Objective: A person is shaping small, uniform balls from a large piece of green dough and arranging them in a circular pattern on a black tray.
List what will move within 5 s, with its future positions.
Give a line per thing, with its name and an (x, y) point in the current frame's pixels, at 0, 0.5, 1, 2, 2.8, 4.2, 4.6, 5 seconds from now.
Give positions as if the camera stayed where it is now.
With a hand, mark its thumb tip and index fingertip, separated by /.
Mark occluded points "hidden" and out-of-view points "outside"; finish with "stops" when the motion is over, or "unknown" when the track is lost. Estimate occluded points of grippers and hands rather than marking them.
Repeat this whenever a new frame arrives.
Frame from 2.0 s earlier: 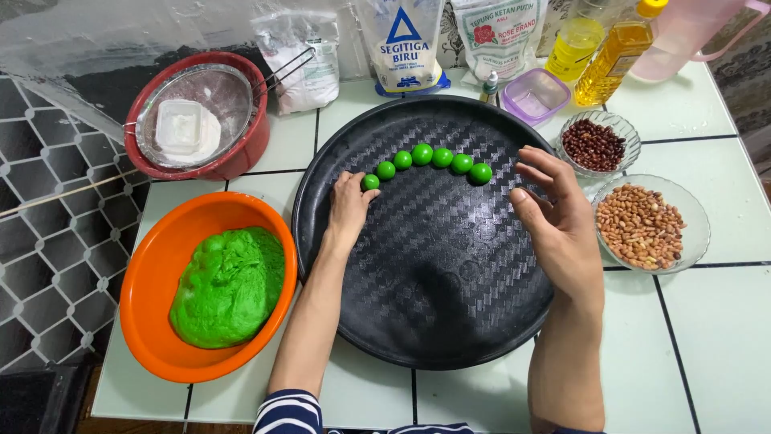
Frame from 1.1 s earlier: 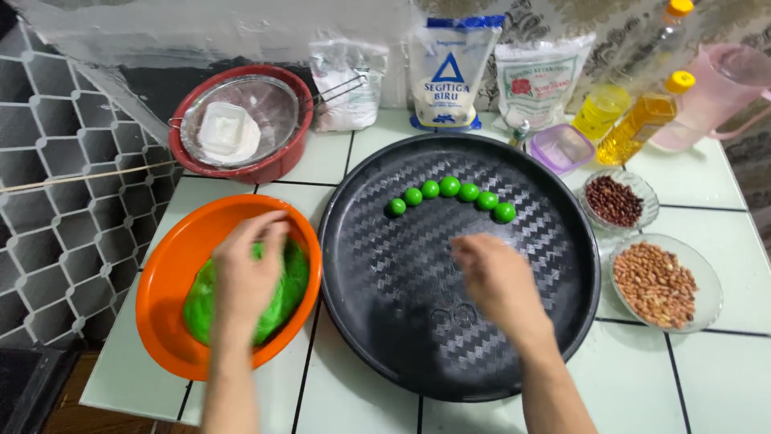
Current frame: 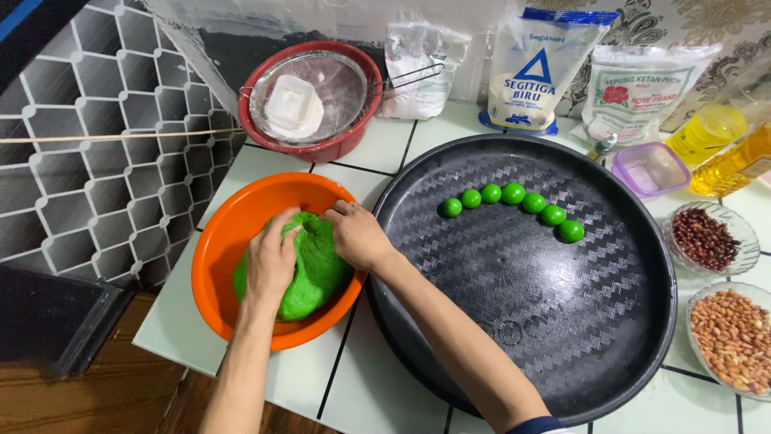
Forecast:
small piece of green dough: hidden (308, 251) (301, 234) (294, 233) (295, 240) (457, 223) (458, 219) (376, 232)
left hand: (297, 231)/(298, 206) (311, 235)/(314, 230) (313, 241)/(300, 212) (295, 230)/(295, 219) (302, 241)/(302, 227) (451, 222)/(472, 208) (459, 212)/(478, 226) (392, 215)/(401, 207)
right hand: (335, 227)/(325, 223) (337, 234)/(325, 225) (303, 257)/(304, 203) (315, 241)/(322, 236) (314, 246)/(317, 234) (518, 293)/(507, 244) (494, 292)/(495, 241) (503, 312)/(505, 254)

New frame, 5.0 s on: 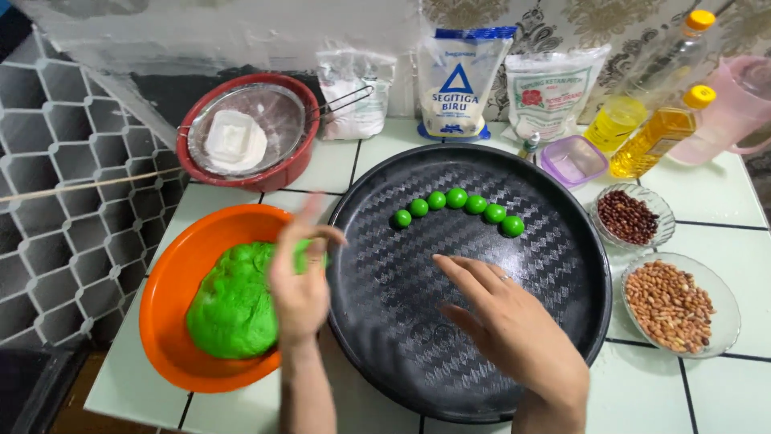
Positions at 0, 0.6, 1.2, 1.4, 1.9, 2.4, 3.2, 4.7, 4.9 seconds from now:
small piece of green dough: (307, 256) (274, 282) (179, 241) (210, 250) (322, 255) (431, 260) (521, 256) (507, 259) (481, 251)
left hand: (320, 237)/(330, 228) (294, 309)/(286, 273) (186, 224)/(192, 220) (173, 221)/(216, 235) (336, 205)/(361, 249) (411, 226)/(451, 195) (399, 214)/(427, 208) (457, 252)/(468, 229) (483, 262)/(495, 220)
right hand: (442, 314)/(435, 259) (463, 322)/(460, 256) (470, 324)/(468, 256) (457, 333)/(451, 267) (453, 291)/(437, 255) (420, 282)/(423, 229) (528, 244)/(504, 251) (500, 250)/(554, 197) (486, 243)/(525, 200)

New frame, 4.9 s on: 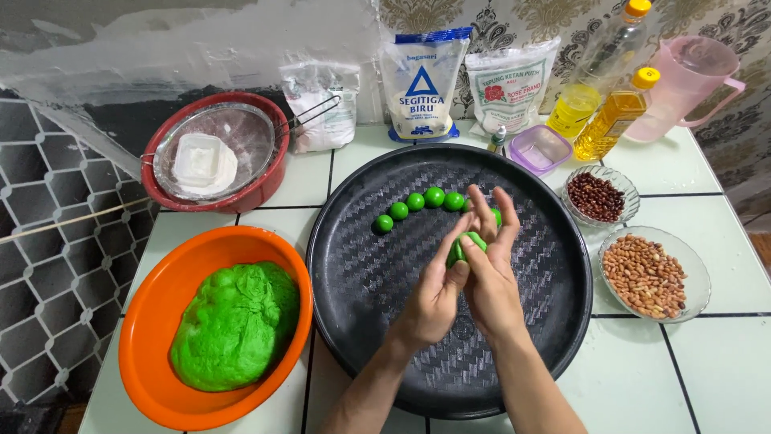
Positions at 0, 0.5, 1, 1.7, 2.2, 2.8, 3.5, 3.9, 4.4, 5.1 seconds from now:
small piece of green dough: (465, 247) (390, 231) (380, 240) (384, 244) (425, 254) (489, 253) (488, 240) (471, 246) (496, 263) (408, 250)
left hand: (468, 259)/(475, 216) (393, 234)/(399, 213) (334, 227)/(383, 242) (358, 223)/(387, 247) (344, 246)/(406, 191) (415, 238)/(426, 220) (422, 238)/(431, 225) (427, 240)/(436, 225) (432, 241)/(438, 226) (414, 244)/(420, 238)
right hand: (469, 240)/(500, 194) (483, 252)/(504, 201) (473, 252)/(504, 201) (444, 257)/(431, 228) (432, 263)/(425, 232) (486, 246)/(462, 249) (499, 231)/(478, 265) (457, 246)/(475, 194) (527, 229)/(476, 229) (590, 259)/(516, 238)

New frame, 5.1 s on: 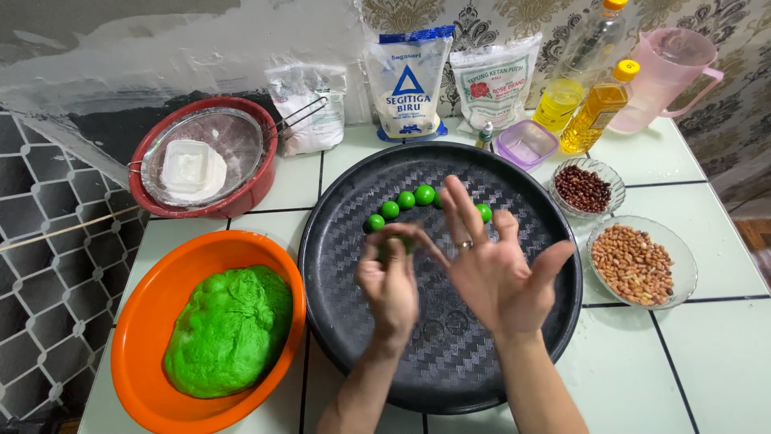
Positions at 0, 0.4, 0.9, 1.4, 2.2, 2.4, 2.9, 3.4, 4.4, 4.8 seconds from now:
small piece of green dough: (394, 247) (348, 268) (390, 259) (457, 251) (482, 245) (474, 245) (475, 229) (516, 246) (432, 276) (371, 247)
left hand: (400, 241)/(406, 235) (331, 242)/(353, 284) (398, 252)/(383, 228) (337, 238)/(402, 203) (392, 238)/(415, 230) (387, 236)/(409, 229) (393, 236)/(413, 231) (400, 239)/(415, 233) (456, 280)/(445, 220) (387, 251)/(396, 240)
right hand: (566, 247)/(493, 229) (571, 233)/(491, 185) (432, 262)/(413, 227) (456, 257)/(438, 232) (472, 241)/(455, 260) (466, 244)/(479, 193) (467, 232)/(458, 202) (522, 249)/(491, 256) (434, 254)/(439, 198) (459, 244)/(446, 218)

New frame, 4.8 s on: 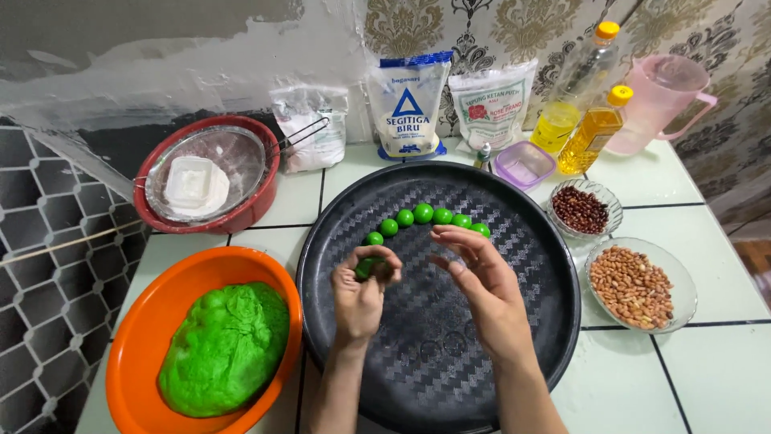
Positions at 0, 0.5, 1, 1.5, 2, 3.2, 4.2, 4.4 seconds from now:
small piece of green dough: (367, 266) (340, 276) (373, 275) (443, 273) (454, 273) hidden (452, 331) (408, 343)
left hand: (384, 270)/(392, 260) (317, 252)/(346, 294) (388, 269)/(374, 221) (349, 266)/(404, 226) (350, 262)/(392, 237) (466, 398)/(447, 253) (437, 399)/(430, 286) (376, 318)/(408, 210)
right hand: (453, 266)/(441, 240) (409, 307)/(397, 282) (395, 297)/(387, 251) (455, 267)/(441, 236) (455, 262)/(436, 269) (494, 356)/(483, 244) (481, 292)/(520, 205) (439, 390)/(448, 293)

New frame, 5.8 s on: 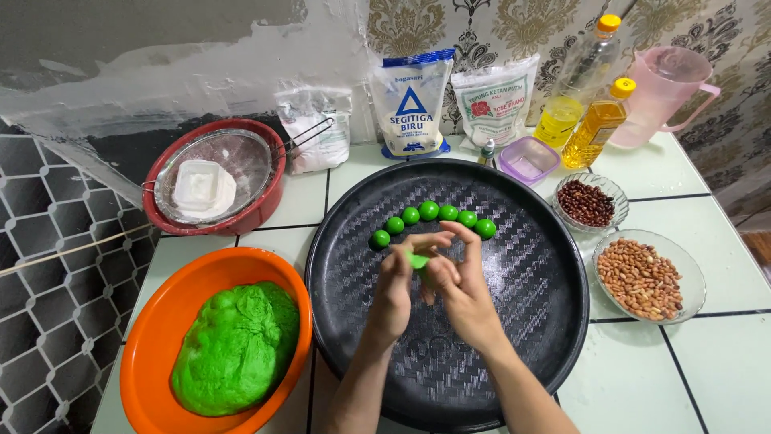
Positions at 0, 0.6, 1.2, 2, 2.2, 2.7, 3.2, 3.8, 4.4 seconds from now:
small piece of green dough: (417, 260) (410, 258) (417, 250) (411, 243) (434, 260) (403, 263) (427, 255) (439, 263) (375, 245)
left hand: (394, 251)/(450, 249) (401, 235)/(433, 251) (425, 248)/(418, 223) (356, 226)/(393, 206) (425, 261)/(447, 235) (382, 238)/(424, 252) (418, 243)/(436, 250) (438, 260)/(459, 255) (365, 240)/(398, 255)
right hand: (433, 265)/(440, 225) (428, 273)/(429, 234) (439, 267)/(442, 216) (438, 285)/(434, 228) (454, 283)/(445, 230) (436, 271)/(442, 221) (436, 272)/(440, 234) (478, 257)/(468, 219) (469, 252)/(452, 231)

